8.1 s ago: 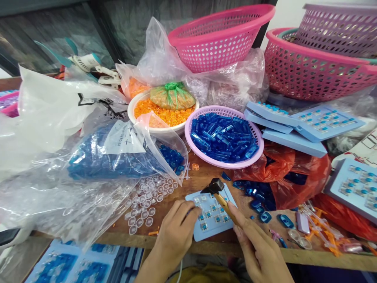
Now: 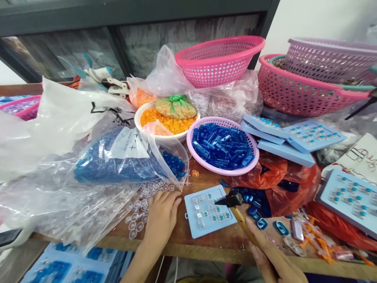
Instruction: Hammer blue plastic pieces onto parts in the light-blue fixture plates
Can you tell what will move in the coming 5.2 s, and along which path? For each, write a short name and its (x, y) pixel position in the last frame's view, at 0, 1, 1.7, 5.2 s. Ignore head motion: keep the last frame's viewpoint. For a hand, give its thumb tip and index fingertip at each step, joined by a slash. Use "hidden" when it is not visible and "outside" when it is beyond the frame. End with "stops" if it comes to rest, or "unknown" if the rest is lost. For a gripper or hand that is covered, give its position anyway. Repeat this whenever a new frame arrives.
small hammer with wooden handle: (237, 212) (249, 212) (237, 209) (239, 221)
left hand: (175, 195)/(180, 193) (213, 203)/(219, 199) (187, 204)/(191, 201) (159, 213)/(161, 210)
right hand: (255, 249)/(249, 222) (266, 249)/(260, 220) (263, 247)/(251, 219) (262, 264)/(252, 234)

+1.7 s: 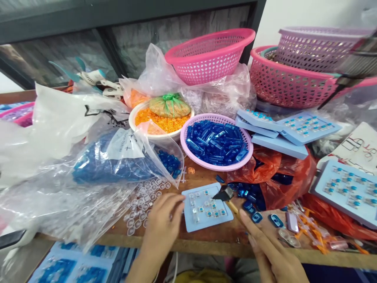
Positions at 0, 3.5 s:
small hammer with wooden handle: (231, 204) (233, 215)
left hand: (181, 202)/(185, 198) (155, 211)/(157, 208)
right hand: (256, 240)/(243, 213) (255, 256)/(244, 227)

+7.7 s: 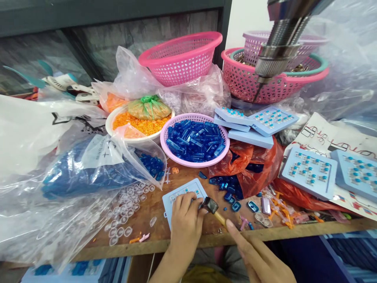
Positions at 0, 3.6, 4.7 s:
small hammer with wooden handle: (219, 216) (212, 209) (214, 204)
light-blue fixture plate: (187, 203) (189, 195) (187, 193)
left hand: (202, 203)/(204, 202) (191, 206)/(190, 201) (189, 201)/(190, 198)
right hand: (247, 251)/(232, 225) (235, 239)/(220, 219) (233, 233)/(222, 213)

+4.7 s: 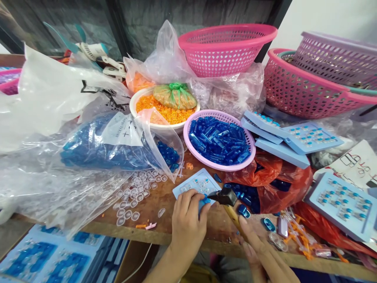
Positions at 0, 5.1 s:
light-blue fixture plate: (198, 190) (200, 202)
left hand: (205, 200)/(205, 197) (171, 160)/(177, 155)

